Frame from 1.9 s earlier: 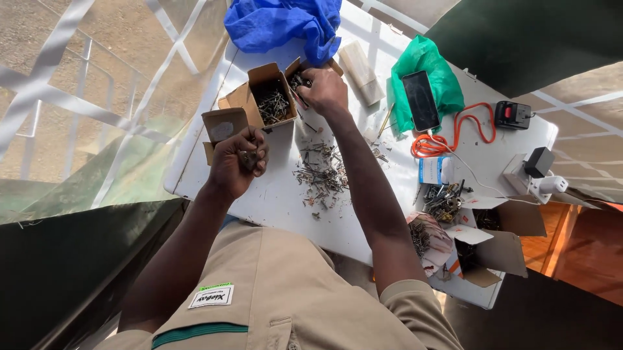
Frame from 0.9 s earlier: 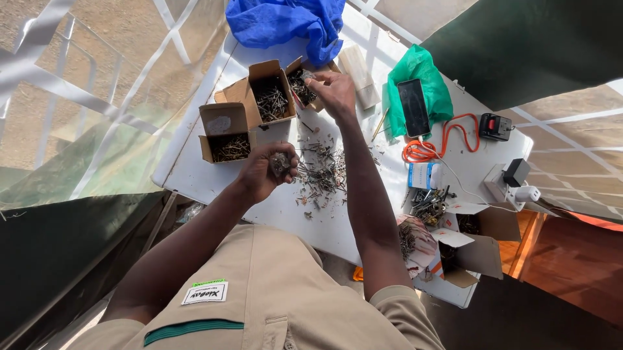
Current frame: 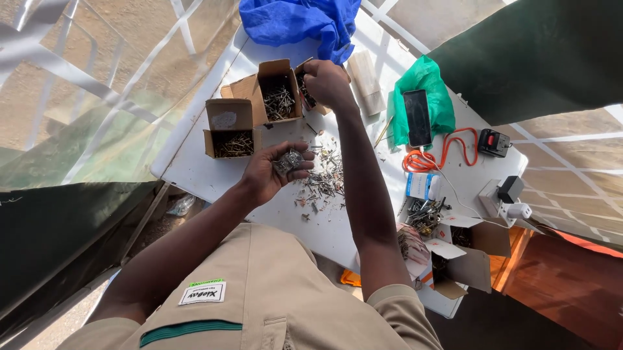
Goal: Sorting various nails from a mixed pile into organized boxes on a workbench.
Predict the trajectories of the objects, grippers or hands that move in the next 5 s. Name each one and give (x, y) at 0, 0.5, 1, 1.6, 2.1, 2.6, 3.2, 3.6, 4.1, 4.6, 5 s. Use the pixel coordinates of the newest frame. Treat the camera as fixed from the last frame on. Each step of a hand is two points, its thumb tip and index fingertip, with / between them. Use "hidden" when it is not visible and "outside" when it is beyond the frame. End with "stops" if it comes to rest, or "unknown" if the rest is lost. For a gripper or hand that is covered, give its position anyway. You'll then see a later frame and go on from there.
small clear packet of nails: (286, 162) (290, 164) (291, 162) (308, 176) (312, 177) (322, 182) (324, 202) (397, 124) (394, 116) (391, 109) (391, 109)
small clear packet of tacks: hidden hidden hidden (317, 173) (334, 183) (332, 184) (363, 150) (381, 130) (385, 123) (389, 117) (389, 117)
left hand: (289, 145)/(307, 148) (287, 143)/(310, 149) (272, 134)/(308, 137) (288, 142)/(326, 152) (288, 141)/(328, 151) (323, 174)/(338, 151) (341, 211)/(358, 198) (301, 181)/(308, 181) (253, 180)/(257, 177) (292, 185)/(297, 181) (285, 181)/(290, 180)
right hand: (310, 78)/(301, 80) (318, 84)/(306, 74) (331, 133)/(329, 125) (329, 173)/(327, 164) (348, 176)/(339, 169) (351, 173)/(334, 176) (329, 178)/(318, 181) (392, 117)/(388, 114) (368, 95)/(374, 91) (309, 132)/(315, 134) (310, 132)/(312, 134)

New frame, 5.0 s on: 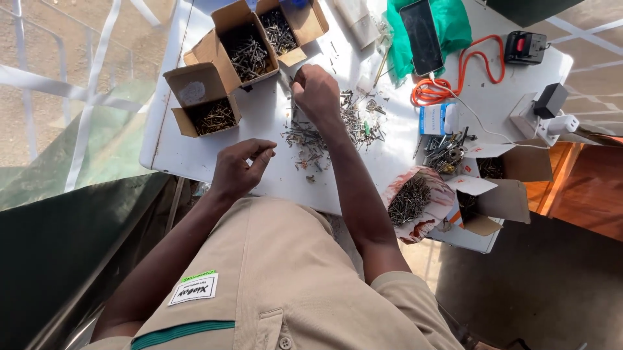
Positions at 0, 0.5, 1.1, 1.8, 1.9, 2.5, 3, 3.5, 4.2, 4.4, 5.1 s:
left hand: (269, 147)/(275, 145) (259, 151)/(266, 151) (253, 151)/(259, 150) (254, 161)/(257, 155) (268, 160)/(271, 156) (321, 135)/(318, 131) (304, 117)/(304, 120) (295, 118)/(297, 117) (297, 120)/(298, 118) stops
right hand: (295, 86)/(298, 88) (289, 85)/(294, 84) (302, 84)/(301, 82) (328, 84)/(328, 80) (345, 111)/(348, 106) (326, 145)/(333, 140) (352, 145)/(351, 141) (323, 132)/(327, 129) (342, 132)/(335, 133) (355, 139)/(344, 141) (322, 120)/(326, 122)

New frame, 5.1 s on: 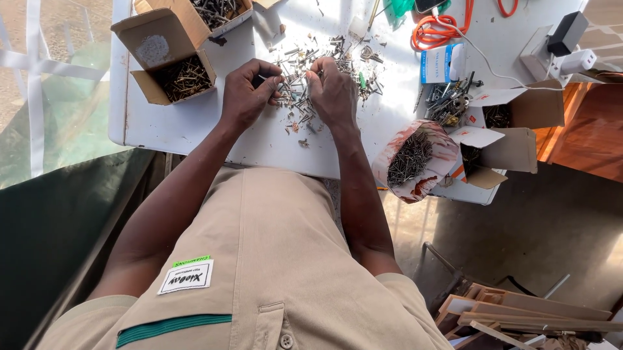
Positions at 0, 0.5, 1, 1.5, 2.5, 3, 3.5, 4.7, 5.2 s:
handful of short nails: hidden hidden hidden hidden (332, 97) (303, 101) (309, 101) (327, 99) (259, 102)
left hand: (282, 78)/(282, 76) (278, 78)/(281, 76) (272, 73)/(272, 71) (284, 64)/(278, 67) (286, 72)/(283, 70) (309, 89)/(310, 82) (305, 86)/(302, 89) (165, 76)/(159, 60) (256, 76)/(280, 74)
right hand: (310, 72)/(314, 74) (327, 64)/(321, 67) (307, 76)/(314, 79) (331, 73)/(332, 84) (335, 81)/(331, 89) (321, 75)/(300, 70) (331, 72)/(296, 52) (359, 72)/(320, 52) (326, 84)/(316, 62)

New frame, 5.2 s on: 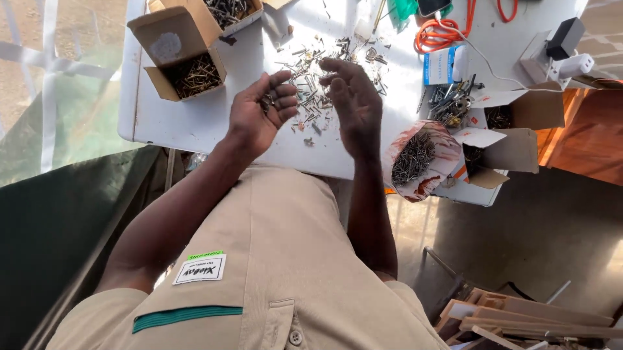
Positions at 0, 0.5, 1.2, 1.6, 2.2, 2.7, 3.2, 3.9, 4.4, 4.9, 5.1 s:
green plastic wall plug: (370, 81) (370, 81) (370, 81) (370, 81) (370, 81) (363, 77) (440, 107) (455, 93) (455, 93) (455, 93) hidden
small key-like metal fitting: (375, 55) (375, 55) (375, 55) (375, 55) (375, 55) (375, 55) (375, 55) (375, 55) (379, 62) (472, 103) hidden
handful of short nails: (268, 101) (246, 115) (252, 118) (250, 119) (254, 118) (260, 119) (263, 119) (262, 117) (262, 119) (265, 124) (261, 119)
left hand: (265, 76)/(288, 74) (245, 97)/(261, 94) (254, 104)/(266, 100) (251, 105)/(263, 101) (256, 105)/(268, 101) (262, 106)/(273, 103) (266, 111)/(276, 104) (265, 100)/(282, 92) (262, 104)/(281, 99) (272, 119)/(282, 96) (266, 113)/(274, 102)
right hand: (336, 81)/(326, 60) (313, 120)/(315, 116) (341, 102)/(337, 98) (350, 91)/(336, 90) (330, 127)/(330, 89) (360, 82)/(370, 83) (445, 89)/(443, 93) (404, 60)/(412, 60) (376, 68)/(378, 66) (473, 109)/(475, 104) (460, 98)/(457, 96)

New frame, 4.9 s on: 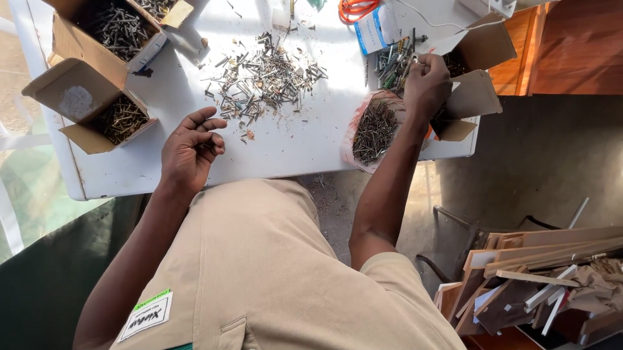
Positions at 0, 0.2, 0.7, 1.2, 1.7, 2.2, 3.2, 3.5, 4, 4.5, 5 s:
handful of short nails: (205, 146) (200, 142) (203, 141) (202, 145) (207, 134) (228, 117) (224, 119) (214, 125) (202, 129) (202, 131) (208, 127)
left hand: (211, 139)/(214, 113) (202, 134)/(208, 121) (199, 126)/(209, 125) (200, 130)/(210, 130) (195, 115)/(218, 111) (213, 93)/(234, 92) (208, 100)/(235, 94) (201, 96)/(224, 99) (194, 99)/(201, 126) (191, 94)/(215, 108) (199, 96)/(221, 108)
right hand: (417, 66)/(417, 60) (396, 61)/(392, 59) (294, 74)/(298, 68) (278, 77)/(272, 67) (270, 96)/(259, 71) (239, 122)/(209, 93) (224, 128)/(229, 128) (284, 91)/(285, 91) (268, 72)/(274, 68) (259, 79)/(258, 79) (294, 72)/(263, 61)

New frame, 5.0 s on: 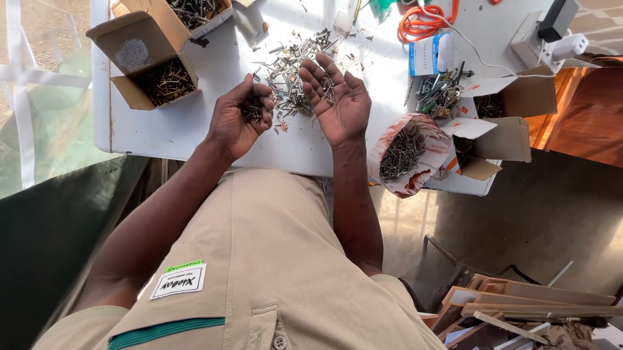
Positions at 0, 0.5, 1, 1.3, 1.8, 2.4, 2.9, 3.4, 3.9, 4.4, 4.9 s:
handful of short nails: (251, 107) (275, 102) (266, 99) (267, 103) (274, 103) (276, 111) (281, 111) (275, 106) (250, 108) stops
left hand: (251, 75)/(268, 92) (269, 81)/(282, 89) (258, 64)/(291, 55) (264, 67)/(300, 58) (261, 66)/(302, 59) (268, 70)/(312, 70) (269, 67)/(317, 71) (267, 68)/(305, 65) (255, 83)/(271, 64) (254, 77)/(270, 77) (254, 76)/(271, 81)
right hand: (346, 74)/(318, 56) (318, 81)/(266, 62) (275, 89)/(278, 84) (269, 99)/(270, 95) (299, 100)/(299, 95) (287, 103)/(285, 103) (290, 98)/(295, 99) (362, 90)/(355, 86) (351, 80)/(352, 76) (323, 92)/(329, 88) (322, 87)/(323, 86)

